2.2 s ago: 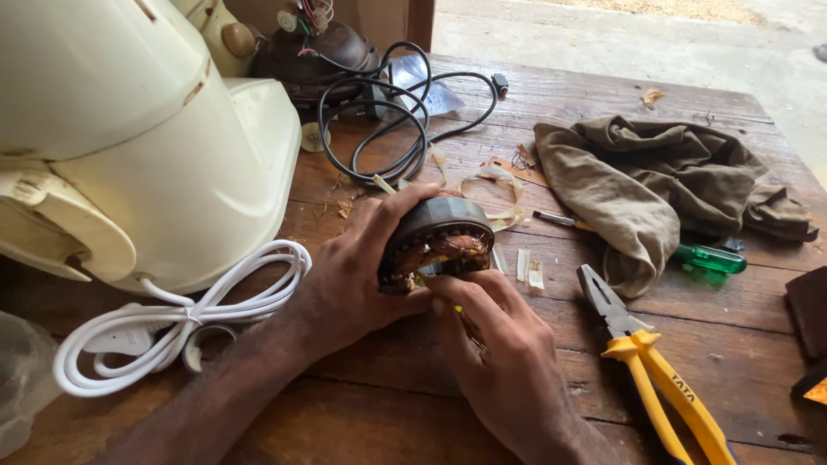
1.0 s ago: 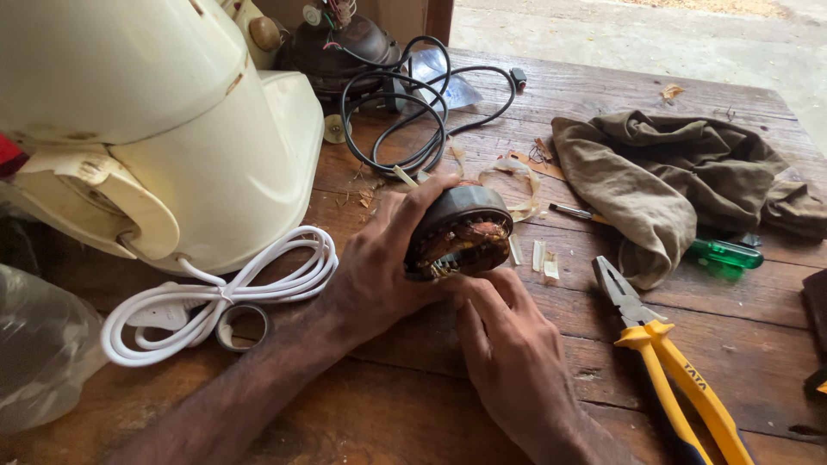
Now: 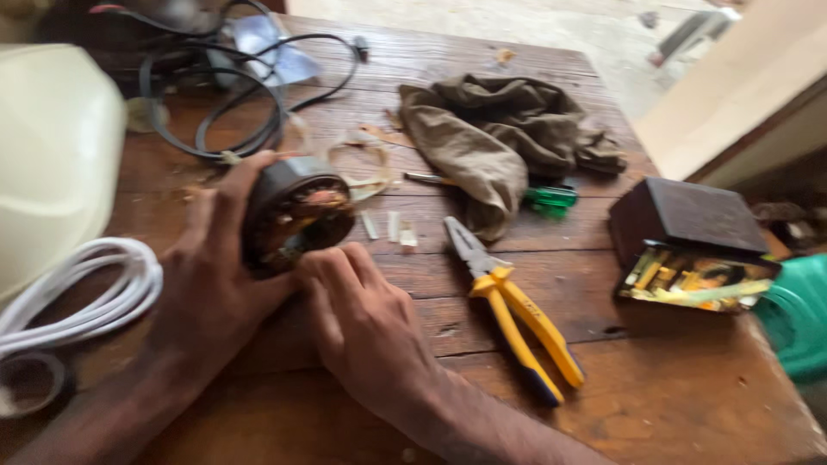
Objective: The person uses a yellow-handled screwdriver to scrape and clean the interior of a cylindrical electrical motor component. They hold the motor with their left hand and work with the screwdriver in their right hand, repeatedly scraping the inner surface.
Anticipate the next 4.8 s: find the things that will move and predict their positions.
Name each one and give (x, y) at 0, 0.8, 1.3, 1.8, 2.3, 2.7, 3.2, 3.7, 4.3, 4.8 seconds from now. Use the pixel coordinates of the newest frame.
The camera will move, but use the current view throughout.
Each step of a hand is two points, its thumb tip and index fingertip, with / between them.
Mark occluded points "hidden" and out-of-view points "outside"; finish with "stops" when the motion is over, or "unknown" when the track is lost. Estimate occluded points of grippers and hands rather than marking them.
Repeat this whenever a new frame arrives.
cylindrical motor stator with copper windings: (297, 214) (267, 244) (160, 245) (207, 235) (210, 236) (204, 241) (200, 242) (204, 235) (187, 216) (170, 211)
yellow-handled screwdriver: hidden (331, 301) (248, 303) (288, 286) (292, 284) (290, 286) (285, 289) (286, 282) (260, 260) (248, 273)
left hand: (314, 263)/(263, 153) (291, 299)/(238, 180) (200, 305)/(114, 162) (245, 293)/(172, 166) (247, 294)/(178, 168) (241, 298)/(169, 169) (236, 301)/(161, 171) (238, 294)/(164, 164) (224, 278)/(139, 150) (209, 268)/(110, 139)
right hand: (315, 285)/(311, 266) (313, 304)/(310, 286) (231, 306)/(219, 283) (273, 292)/(264, 273) (272, 287)/(266, 270) (272, 292)/(267, 270) (266, 292)/(263, 273) (269, 285)/(266, 266) (248, 273)/(238, 245) (235, 279)/(238, 267)

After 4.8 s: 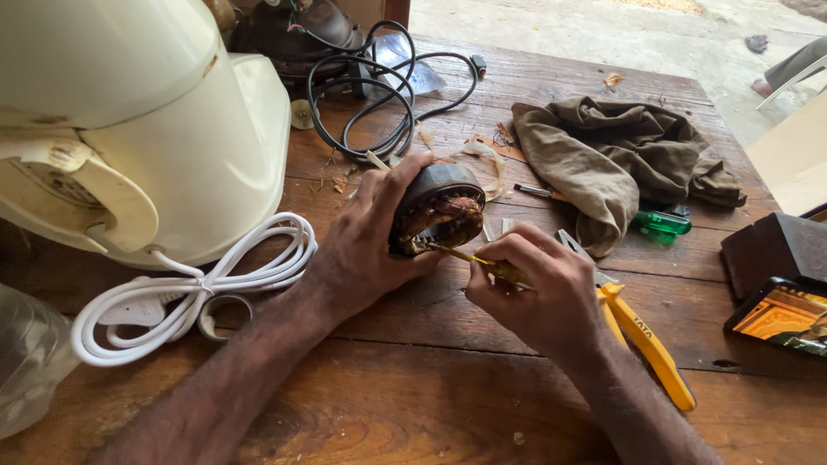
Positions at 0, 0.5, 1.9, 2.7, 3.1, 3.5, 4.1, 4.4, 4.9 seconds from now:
yellow-handled screwdriver: (488, 265) (478, 260) (475, 260) (460, 264) (455, 264) (477, 269) (471, 265) (438, 251) (471, 257)
right hand: (475, 268)/(483, 259) (471, 263)/(478, 253) (462, 268)/(476, 258) (450, 279)/(470, 278) (460, 298)/(466, 293) (461, 276)/(472, 269) (454, 269)/(444, 252) (457, 287)/(448, 270) (460, 263)/(455, 232)

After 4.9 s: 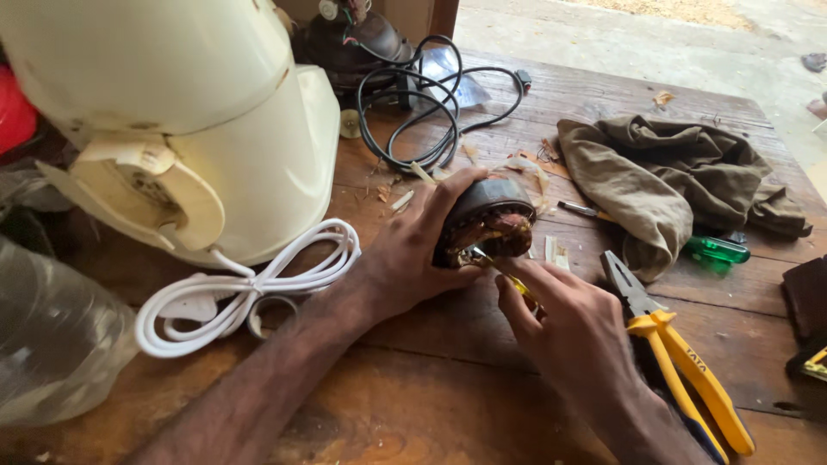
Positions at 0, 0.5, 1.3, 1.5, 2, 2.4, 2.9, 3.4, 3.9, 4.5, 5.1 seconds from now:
cylindrical motor stator with copper windings: (486, 222) (489, 221) (490, 227) (487, 232) (517, 258) (534, 259) (518, 254) (517, 257) (508, 246) stops
yellow-handled screwdriver: (512, 280) (511, 283) (519, 283) (471, 271) (502, 295) (513, 306) (525, 319) (538, 333) (530, 312) (516, 314) (549, 315)
left hand: (483, 274)/(480, 168) (491, 270)/(486, 172) (493, 276)/(486, 174) (495, 283)/(484, 180) (518, 305)/(516, 199) (522, 303)/(532, 206) (517, 298)/(512, 198) (510, 313)/(512, 200) (511, 292)/(501, 191) stops
right hand: (500, 285)/(496, 252) (494, 287)/(491, 258) (493, 282)/(483, 267) (491, 297)/(482, 281) (522, 325)/(513, 307) (536, 339)/(525, 312) (516, 332)/(510, 302) (516, 325)/(510, 302) (508, 307)/(499, 292) (512, 317)/(507, 291) (522, 304)/(528, 293)

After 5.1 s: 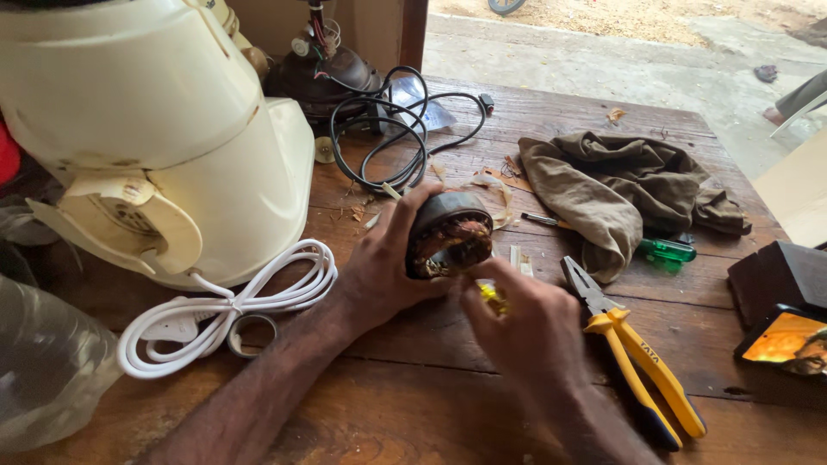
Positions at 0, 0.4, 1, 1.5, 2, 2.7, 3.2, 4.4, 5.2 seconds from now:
cylindrical motor stator with copper windings: (450, 235) (447, 235) (446, 234) (447, 237) (443, 232) (425, 207) (427, 212) stops
yellow-handled screwdriver: (487, 293) (478, 293) (479, 287) (463, 289) (443, 270) (464, 252) (463, 261) (471, 266) (469, 265)
left hand: (455, 282)/(436, 185) (452, 284)/(434, 184) (450, 281)/(434, 187) (453, 282)/(435, 188) (448, 278)/(432, 185) (435, 260)/(408, 164) (441, 256)/(418, 166) (438, 259)/(415, 167) (439, 257)/(408, 168)
right hand: (462, 285)/(468, 276) (457, 290)/(462, 277) (457, 284)/(456, 269) (453, 288)/(458, 291) (452, 286)/(455, 280) (447, 254)/(452, 246) (449, 264)/(452, 246) (457, 269)/(459, 251) (452, 265)/(455, 252)

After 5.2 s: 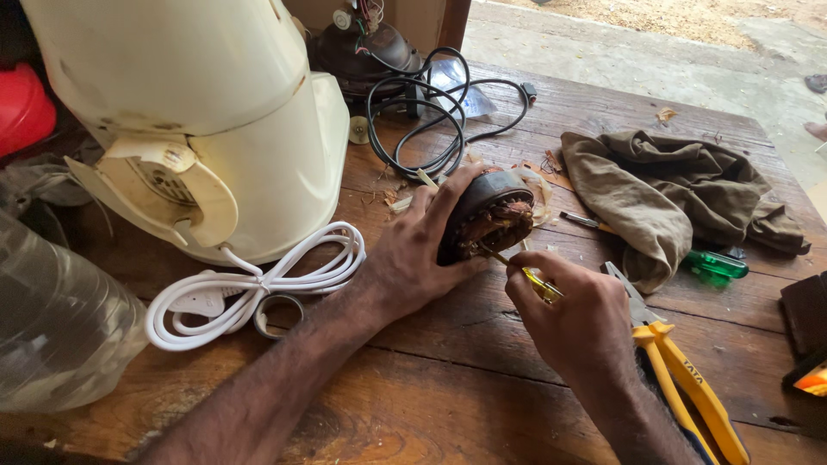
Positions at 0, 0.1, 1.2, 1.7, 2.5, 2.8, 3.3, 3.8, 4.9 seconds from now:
yellow-handled screwdriver: (530, 275) (530, 275) (495, 257) (510, 278) (514, 273) (520, 280) (533, 265) (530, 272) (483, 260)
left hand: (497, 264)/(476, 164) (497, 264)/(477, 164) (492, 262)/(481, 170) (485, 259)/(476, 168) (487, 265)/(476, 169) (491, 264)/(481, 171) (483, 261)/(472, 163) (487, 262)/(478, 164) (474, 263)/(466, 166)
right hand: (512, 274)/(514, 259) (512, 274)/(515, 258) (504, 279)/(503, 268) (501, 282)/(500, 264) (502, 275)/(502, 260) (504, 276)/(503, 265) (515, 263)/(526, 246) (516, 282)/(517, 255) (489, 299)/(491, 277)

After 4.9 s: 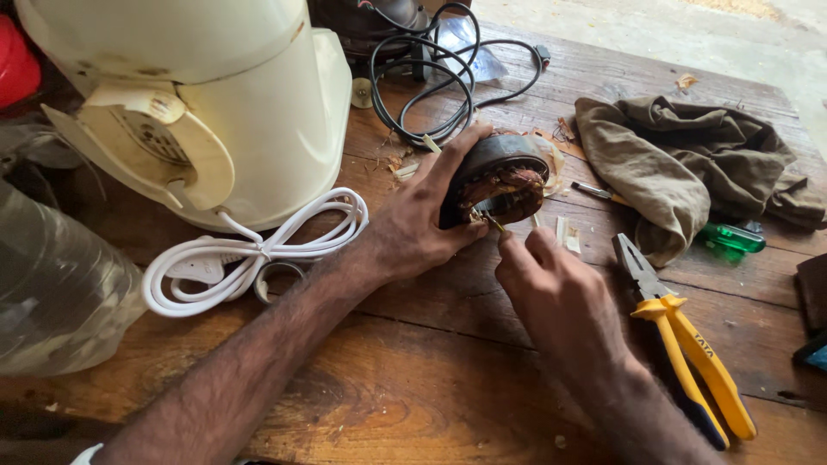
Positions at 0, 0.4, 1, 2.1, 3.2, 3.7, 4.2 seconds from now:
cylindrical motor stator with copper windings: (495, 182) (477, 170) (479, 169) (525, 202) (515, 217) stops
yellow-handled screwdriver: (499, 227) (483, 219) (487, 219) (576, 260) (569, 278) (562, 280) (558, 280)
left hand: (490, 230)/(487, 124) (474, 220)/(467, 114) (479, 222)/(464, 111) (517, 247)/(519, 153) (501, 258)/(513, 166) stops
right hand: (504, 268)/(507, 245) (496, 257)/(489, 231) (502, 259)/(496, 235) (562, 261)/(571, 246) (556, 285)/(567, 271) (550, 286)/(559, 271) (548, 287)/(555, 271)

